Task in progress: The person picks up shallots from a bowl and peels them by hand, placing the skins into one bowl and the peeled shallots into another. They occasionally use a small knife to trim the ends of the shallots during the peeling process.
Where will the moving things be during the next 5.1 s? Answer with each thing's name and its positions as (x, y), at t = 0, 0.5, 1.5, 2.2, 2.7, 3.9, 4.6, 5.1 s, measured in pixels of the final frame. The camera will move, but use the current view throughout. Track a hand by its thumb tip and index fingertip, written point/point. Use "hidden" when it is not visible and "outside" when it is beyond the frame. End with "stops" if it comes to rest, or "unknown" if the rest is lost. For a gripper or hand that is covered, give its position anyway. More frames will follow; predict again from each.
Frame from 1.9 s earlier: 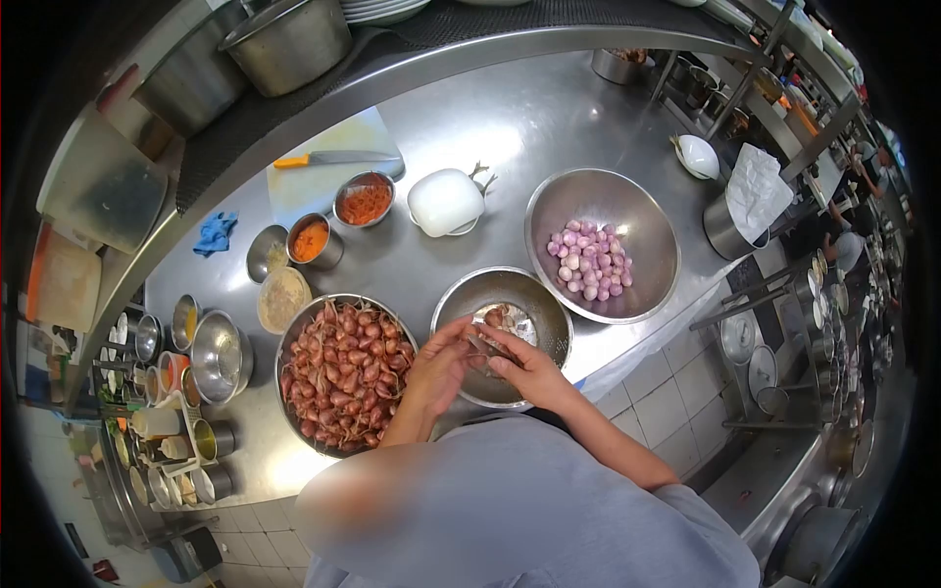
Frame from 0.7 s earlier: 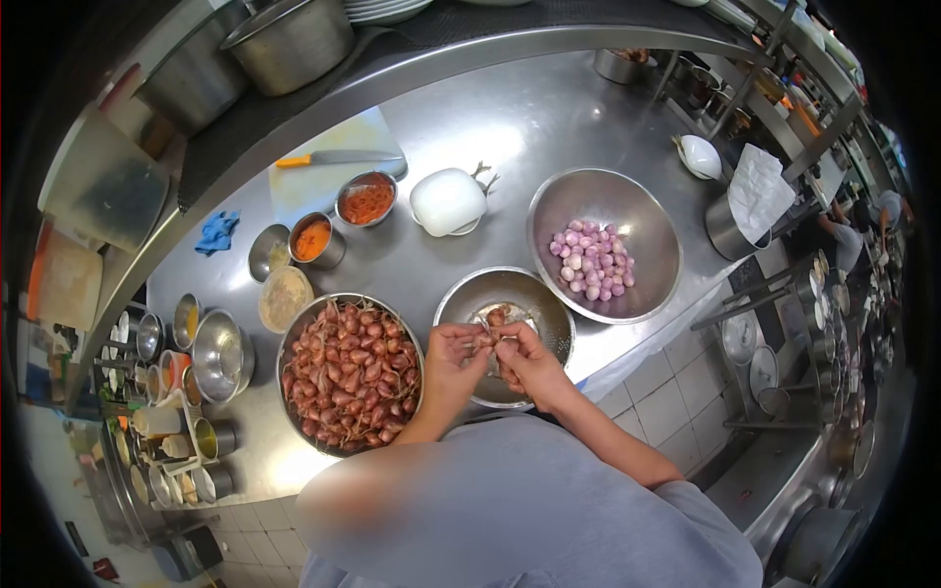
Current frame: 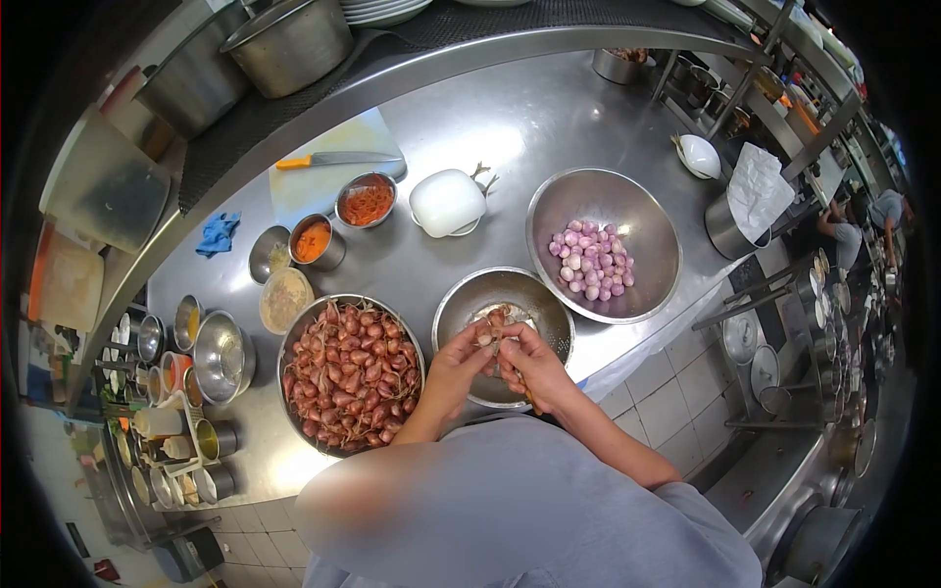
left hand: (488, 346)/(488, 321) (485, 346)/(491, 326) (478, 351)/(492, 345) (476, 345)/(477, 335) (482, 344)/(486, 323) stops
right hand: (505, 338)/(498, 333) (512, 334)/(507, 327) (505, 359)/(490, 337) (502, 363)/(495, 322) (503, 355)/(498, 321) (498, 358)/(495, 322) (507, 352)/(494, 334) (500, 358)/(492, 324)

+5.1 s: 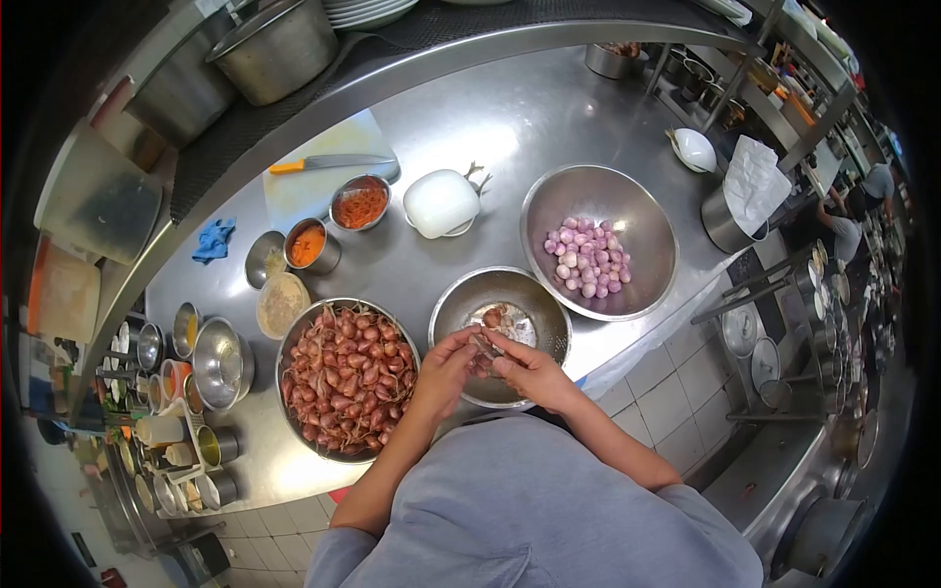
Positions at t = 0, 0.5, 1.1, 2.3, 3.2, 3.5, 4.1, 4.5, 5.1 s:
small paring knife with orange handle: (501, 356) (501, 354) (503, 362) (499, 354) (506, 363) (511, 369) (498, 355) (506, 362) (514, 372)

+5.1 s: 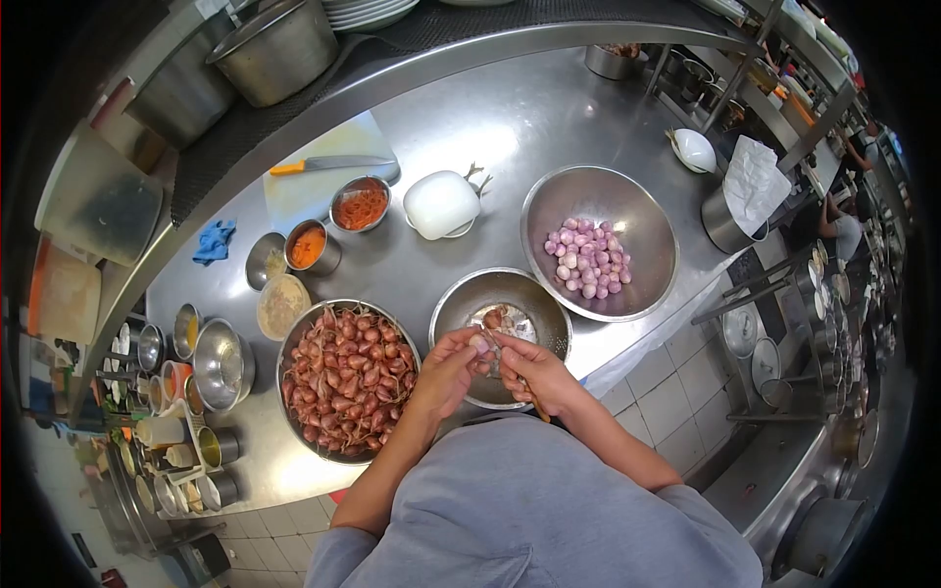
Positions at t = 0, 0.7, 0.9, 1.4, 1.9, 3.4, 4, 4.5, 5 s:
small paring knife with orange handle: (515, 373) (510, 369) (516, 366) (503, 358) (509, 362) (504, 351) (520, 358) (512, 371) (505, 361)
small shallot: (479, 343) (479, 338) (480, 341) (481, 343) (482, 342) (482, 339) (562, 249) hidden hidden
left hand: (473, 346)/(476, 330) (477, 342)/(477, 325) (480, 345)/(482, 329) (478, 348)/(479, 330) (479, 347)/(483, 332) (478, 346)/(478, 327) (560, 270)/(555, 242) (353, 348)/(349, 339) (350, 327)/(341, 309)

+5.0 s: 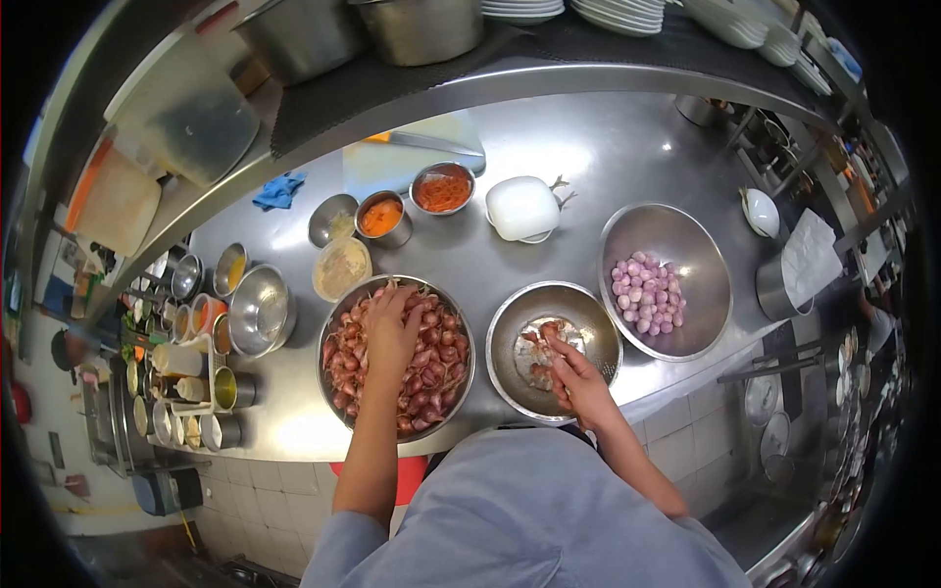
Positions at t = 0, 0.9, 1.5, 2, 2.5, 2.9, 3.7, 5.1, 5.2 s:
shallot: hidden (537, 356) (543, 350) (543, 349) (539, 348) (541, 360) (544, 348) (529, 336) (529, 337)
left hand: (419, 306)/(415, 286) (535, 369)/(535, 350) (536, 358)/(543, 335) (527, 346)/(538, 337) (528, 352)/(535, 336) (541, 369)/(544, 350) (532, 351)/(540, 332) (524, 339)/(527, 317) (525, 344)/(529, 320)
right hand: (555, 360)/(547, 338) (548, 373)/(549, 347) (576, 341)/(561, 352) (566, 352)/(558, 337) (547, 373)/(547, 340) (555, 365)/(554, 353) (560, 352)/(555, 354) (551, 368)/(542, 339) (551, 366)/(542, 337)

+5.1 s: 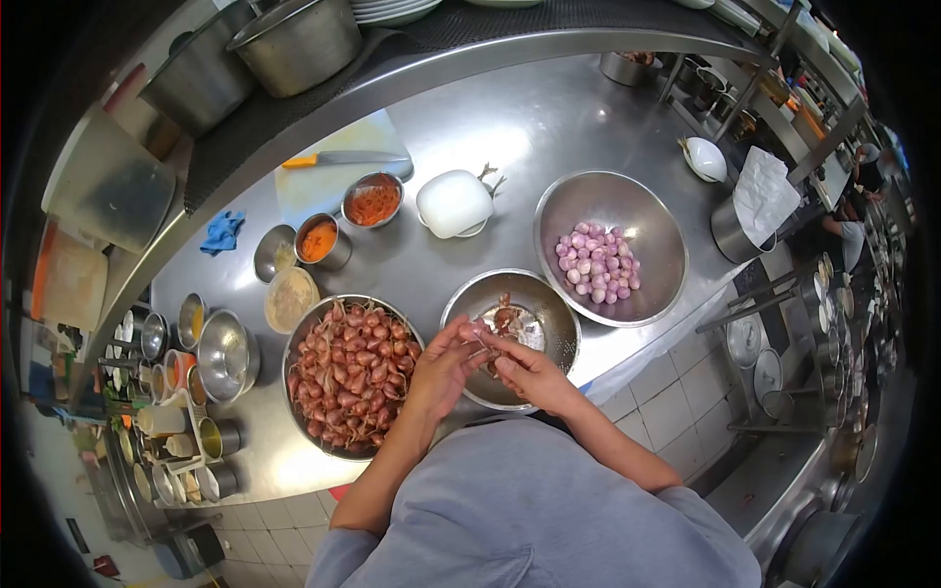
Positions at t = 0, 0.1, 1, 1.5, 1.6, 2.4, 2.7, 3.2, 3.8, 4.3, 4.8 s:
small paring knife with orange handle: (503, 360) (502, 361) (507, 358) (497, 360) (497, 360) (516, 373) (504, 358) (499, 360) (501, 355) (505, 356) (508, 358)
left hand: (467, 336)/(467, 313) (469, 340)/(470, 316) (477, 350)/(478, 325) (473, 348)/(478, 327) (474, 349)/(477, 327) (468, 345)/(478, 326) (476, 346)/(481, 331) (476, 346)/(480, 330) (475, 346)/(479, 330) (477, 349)/(482, 329) (479, 353)/(482, 330)
right hand: (498, 360)/(484, 333) (498, 358)/(484, 331) (498, 363)/(491, 329) (496, 365)/(491, 325) (497, 366)/(490, 329) (505, 351)/(487, 333) (493, 360)/(490, 321) (495, 364)/(495, 322) (496, 358)/(489, 330) (499, 357)/(498, 318) (501, 356)/(494, 333)

